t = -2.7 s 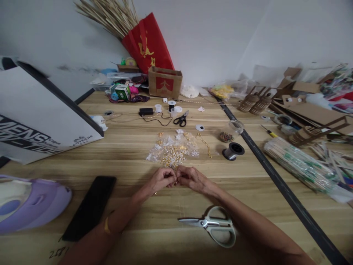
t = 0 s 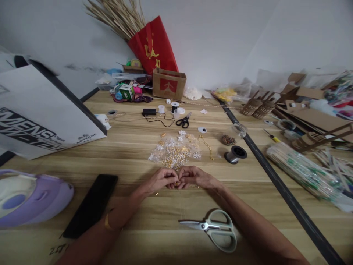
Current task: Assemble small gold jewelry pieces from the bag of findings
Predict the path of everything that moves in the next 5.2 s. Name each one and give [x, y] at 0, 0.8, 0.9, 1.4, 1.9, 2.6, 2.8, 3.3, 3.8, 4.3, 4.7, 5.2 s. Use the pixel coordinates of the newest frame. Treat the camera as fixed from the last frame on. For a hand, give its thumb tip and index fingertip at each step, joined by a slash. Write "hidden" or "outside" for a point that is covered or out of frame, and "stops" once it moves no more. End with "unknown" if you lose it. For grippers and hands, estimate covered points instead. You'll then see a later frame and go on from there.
left hand: [181, 180]/[179, 183] [183, 185]/[180, 189] [184, 187]/[181, 190] [184, 189]/[182, 193] [183, 189]/[180, 192] [183, 186]/[182, 189] [183, 186]/[182, 189] [183, 187]/[182, 189] [183, 187]/[182, 190] [183, 184]/[180, 189] [183, 185]/[181, 188] [176, 179]/[178, 183]
right hand: [180, 181]/[179, 181] [181, 185]/[181, 186] [182, 187]/[181, 188] [182, 190]/[181, 189] [182, 188]/[181, 189] [182, 186]/[181, 187] [183, 186]/[181, 187] [183, 187]/[182, 187] [182, 187]/[181, 188] [180, 186]/[181, 187] [179, 185]/[182, 187] [180, 180]/[180, 181]

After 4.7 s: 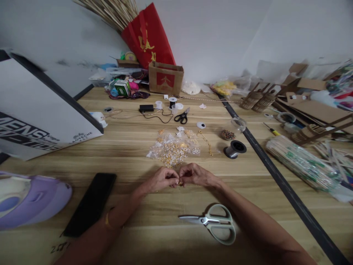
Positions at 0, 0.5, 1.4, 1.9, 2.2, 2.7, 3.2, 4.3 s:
thin gold beaded chain: [180, 183] [177, 175] [177, 173] stops
left hand: [181, 182]/[180, 184] [175, 176]/[177, 179] [174, 174]/[177, 177] [175, 171]/[177, 174] [174, 171]/[177, 173] [176, 167]/[174, 169] stops
right hand: [178, 182]/[181, 183] [179, 176]/[179, 178] [179, 175]/[179, 177] [177, 169]/[178, 168] [176, 169]/[178, 169] [178, 173]/[176, 169] [178, 168]/[180, 173] [179, 165]/[180, 169]

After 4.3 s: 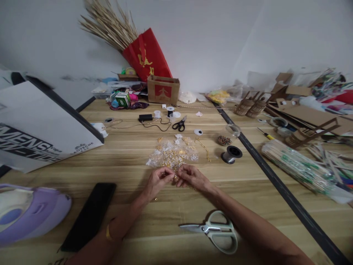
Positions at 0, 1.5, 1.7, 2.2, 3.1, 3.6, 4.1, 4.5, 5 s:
large white-handled scissors: [210, 229] [210, 229] [210, 229] [210, 229] [209, 228] [210, 228] [211, 208] [207, 211] [205, 211]
thin gold beaded chain: [175, 177] [187, 182] [189, 184] [191, 185] [192, 186] [192, 186] [191, 187] stops
left hand: [175, 175]/[173, 177] [172, 185]/[177, 184] [173, 186]/[176, 189] [173, 188]/[173, 193] [168, 190]/[169, 192] [176, 191]/[177, 191] [174, 189]/[175, 191] [177, 188]/[175, 190] [178, 188]/[175, 188]
right hand: [178, 172]/[179, 176] [202, 181]/[202, 183] [210, 180]/[208, 182] [214, 183]/[216, 185] [220, 229]/[213, 224] [226, 236]/[209, 225] [217, 221]/[207, 206] [210, 224]/[200, 205] [205, 230]/[200, 207]

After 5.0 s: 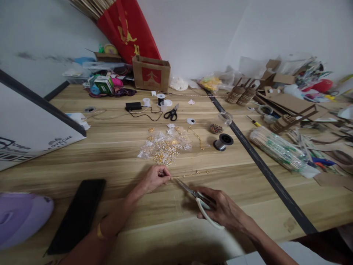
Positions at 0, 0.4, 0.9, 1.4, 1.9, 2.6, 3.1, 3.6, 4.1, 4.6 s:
large white-handled scissors: [199, 197] [196, 195] [192, 192] [189, 191] [188, 191] [187, 190] [187, 189] [187, 188] stops
thin gold beaded chain: [184, 176] [183, 176] [183, 176] [183, 175] [183, 176] [182, 176] [182, 176] [182, 176] [181, 177] [175, 177]
right hand: [199, 215]/[194, 194] [196, 210]/[192, 193] [192, 204]/[185, 188] [191, 202]/[184, 189] [191, 201]/[183, 188] [189, 200]/[182, 189] stops

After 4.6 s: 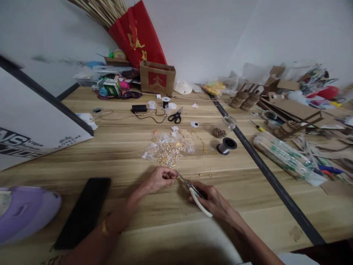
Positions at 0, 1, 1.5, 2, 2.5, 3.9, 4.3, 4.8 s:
large white-handled scissors: [192, 189] [192, 187] [192, 188] [191, 188] [191, 188] [190, 188] [197, 183] [197, 185]
left hand: [176, 183]/[177, 178] [176, 180]/[177, 178] [177, 178]/[176, 179] stops
right hand: [191, 199]/[188, 190] [191, 198]/[187, 188] [191, 199]/[187, 190] [190, 200]/[186, 189] [190, 200]/[187, 190] [189, 200]/[186, 189] [198, 192]/[194, 180] [202, 193]/[197, 181]

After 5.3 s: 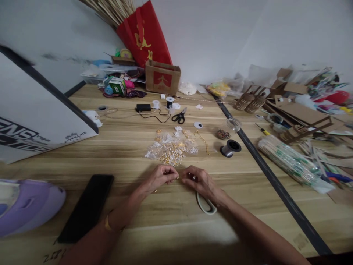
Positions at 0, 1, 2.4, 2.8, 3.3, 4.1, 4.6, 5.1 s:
right hand: [183, 180]/[183, 177] [182, 179]/[182, 183] [182, 179]/[184, 183] stops

